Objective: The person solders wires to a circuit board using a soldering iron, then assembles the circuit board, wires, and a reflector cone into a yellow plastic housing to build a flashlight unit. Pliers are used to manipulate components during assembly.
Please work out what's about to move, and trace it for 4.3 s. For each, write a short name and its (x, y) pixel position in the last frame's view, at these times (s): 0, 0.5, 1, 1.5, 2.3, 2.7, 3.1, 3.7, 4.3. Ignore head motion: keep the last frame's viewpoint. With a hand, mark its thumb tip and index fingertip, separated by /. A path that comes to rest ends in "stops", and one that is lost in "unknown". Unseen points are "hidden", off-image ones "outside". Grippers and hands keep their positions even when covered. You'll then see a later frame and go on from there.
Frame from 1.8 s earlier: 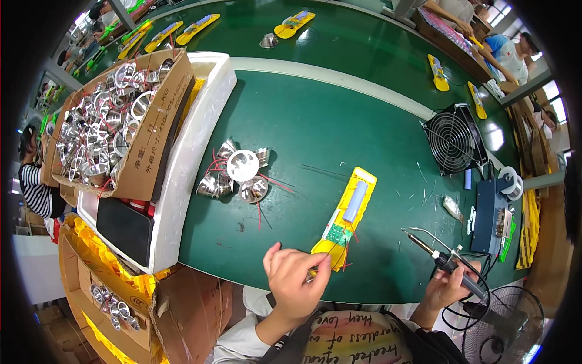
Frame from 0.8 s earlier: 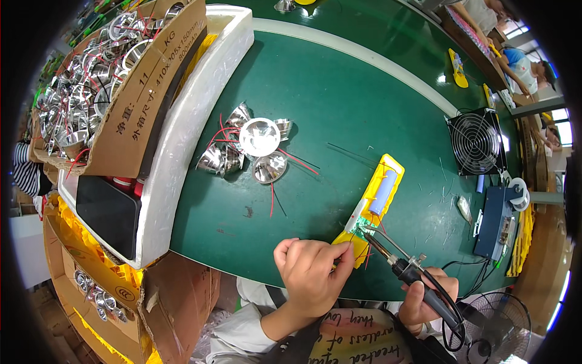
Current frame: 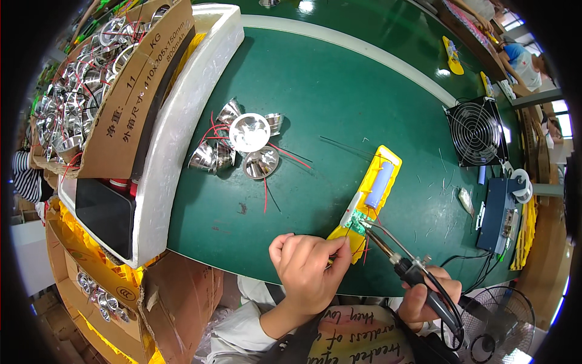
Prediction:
soldering iron with solder feed tube: (412, 273) (432, 289) (445, 275) (448, 264) (451, 254) (449, 254) (454, 254) (463, 273) (450, 266)
yellow flashlight housing with battery and circuit board: (366, 203) (365, 203) (361, 207) (367, 202) (355, 226) (357, 228) (357, 228) (355, 232) (356, 235)
left hand: (339, 242)/(337, 244) (337, 241)/(334, 243) (332, 246)/(330, 248) (368, 232)/(364, 209) (327, 268)/(328, 252) (303, 242)/(300, 228) (318, 264)/(317, 255) (322, 259)/(319, 257) (330, 276)/(333, 273)
right hand: (413, 284)/(416, 289) (437, 309)/(449, 294) (456, 285)/(457, 282) (461, 273)/(460, 271) (462, 257)/(461, 259) (461, 259)/(460, 259) (466, 262)/(467, 261) (476, 285)/(474, 279) (468, 274)/(478, 252)

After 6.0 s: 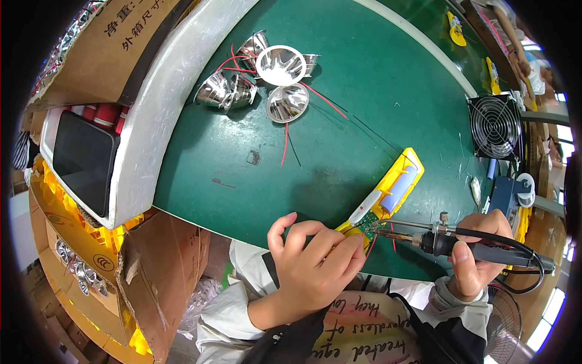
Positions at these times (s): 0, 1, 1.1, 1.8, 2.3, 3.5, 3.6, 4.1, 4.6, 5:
soldering iron with solder feed tube: hidden (449, 248) (452, 248) (488, 251) (491, 240) (485, 226) (486, 225) (491, 231) (486, 232) (485, 229)
yellow flashlight housing with battery and circuit board: (382, 202) (383, 203) (385, 203) (380, 203) (385, 203) outside stops
yellow flashlight housing with battery and circuit board: (456, 29) (456, 29) (456, 29) (456, 29) (456, 29) (441, 10) (440, 11) (427, 134) (390, 190) (395, 192)
left hand: (349, 242)/(353, 244) (347, 244)/(352, 244) (347, 243)/(352, 244) (343, 240)/(347, 237) (367, 237)/(364, 193) (433, 24)/(423, 14) (432, 29)/(422, 17) (404, 166)/(394, 146) (368, 233)/(362, 203) (261, 79)/(228, 53)

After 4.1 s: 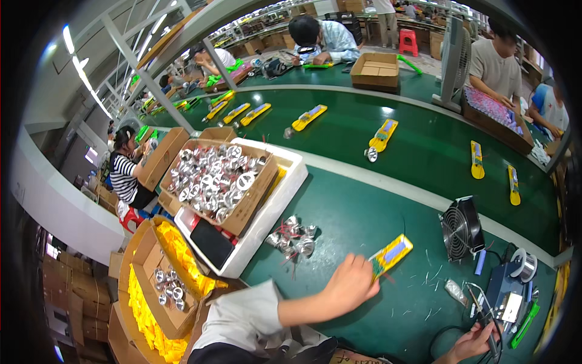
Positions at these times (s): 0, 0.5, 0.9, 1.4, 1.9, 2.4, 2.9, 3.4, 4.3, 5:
soldering iron with solder feed tube: (484, 320) (468, 322) (466, 319) (456, 318) (453, 324) (437, 330) (432, 332) (430, 348) (382, 335) (379, 335)
yellow flashlight housing with battery and circuit board: (386, 258) (363, 296) stops
left hand: (373, 281)/(365, 269) (350, 323)/(344, 302) (294, 237)/(281, 223) (293, 230)/(290, 228) (293, 227)/(293, 226) (309, 293)/(309, 293) (320, 295)/(317, 293) (332, 311)/(331, 309) (334, 315)/(332, 313) (333, 316)/(332, 314)
right hand: (492, 325)/(493, 322) (476, 325)/(476, 327) (473, 322)/(472, 322) (464, 321)/(465, 319) (463, 326)/(464, 323) (445, 329)/(447, 333) (439, 332)/(442, 336) (440, 349)/(442, 352) (386, 338)/(397, 337) (382, 341)/(394, 338)

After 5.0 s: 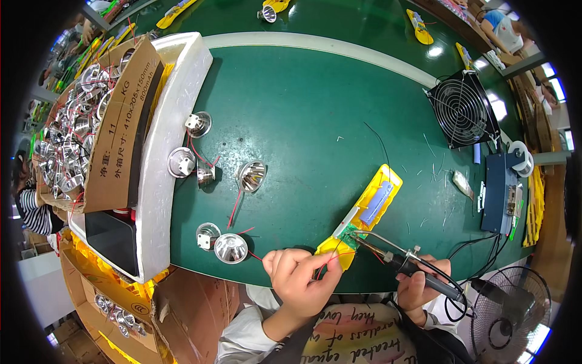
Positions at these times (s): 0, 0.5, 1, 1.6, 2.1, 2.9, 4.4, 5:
soldering iron with solder feed tube: (406, 266) (405, 266) (407, 266) (422, 272) (441, 255) (444, 268) (410, 273) (409, 272)
left hand: (328, 259)/(328, 258) (327, 258)/(328, 258) (327, 257)/(325, 258) (330, 257)/(327, 253) (324, 248)/(324, 246) (331, 256)/(329, 253) (332, 260)/(332, 260) (331, 260)/(332, 260)
right hand: (417, 275)/(424, 262) (414, 276)/(423, 265) (416, 277)/(424, 266) (436, 286)/(441, 270) (454, 258)/(455, 256) (457, 272)/(458, 267) (420, 279)/(429, 267) (420, 279)/(428, 267)

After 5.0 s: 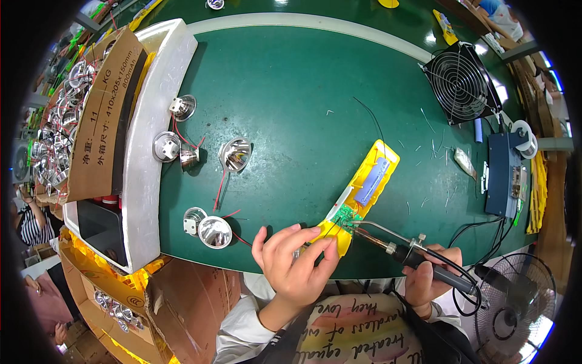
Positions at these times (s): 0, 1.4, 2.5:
soldering iron with solder feed tube: (410, 257) (434, 245) (467, 217)
yellow flashlight housing with battery and circuit board: (358, 198) (350, 199) (332, 111)
left hand: (326, 244)/(326, 244) (320, 233)/(319, 229) (328, 143)/(306, 112)
right hand: (422, 265)/(431, 252) (452, 250)/(452, 244) (478, 223)/(475, 219)

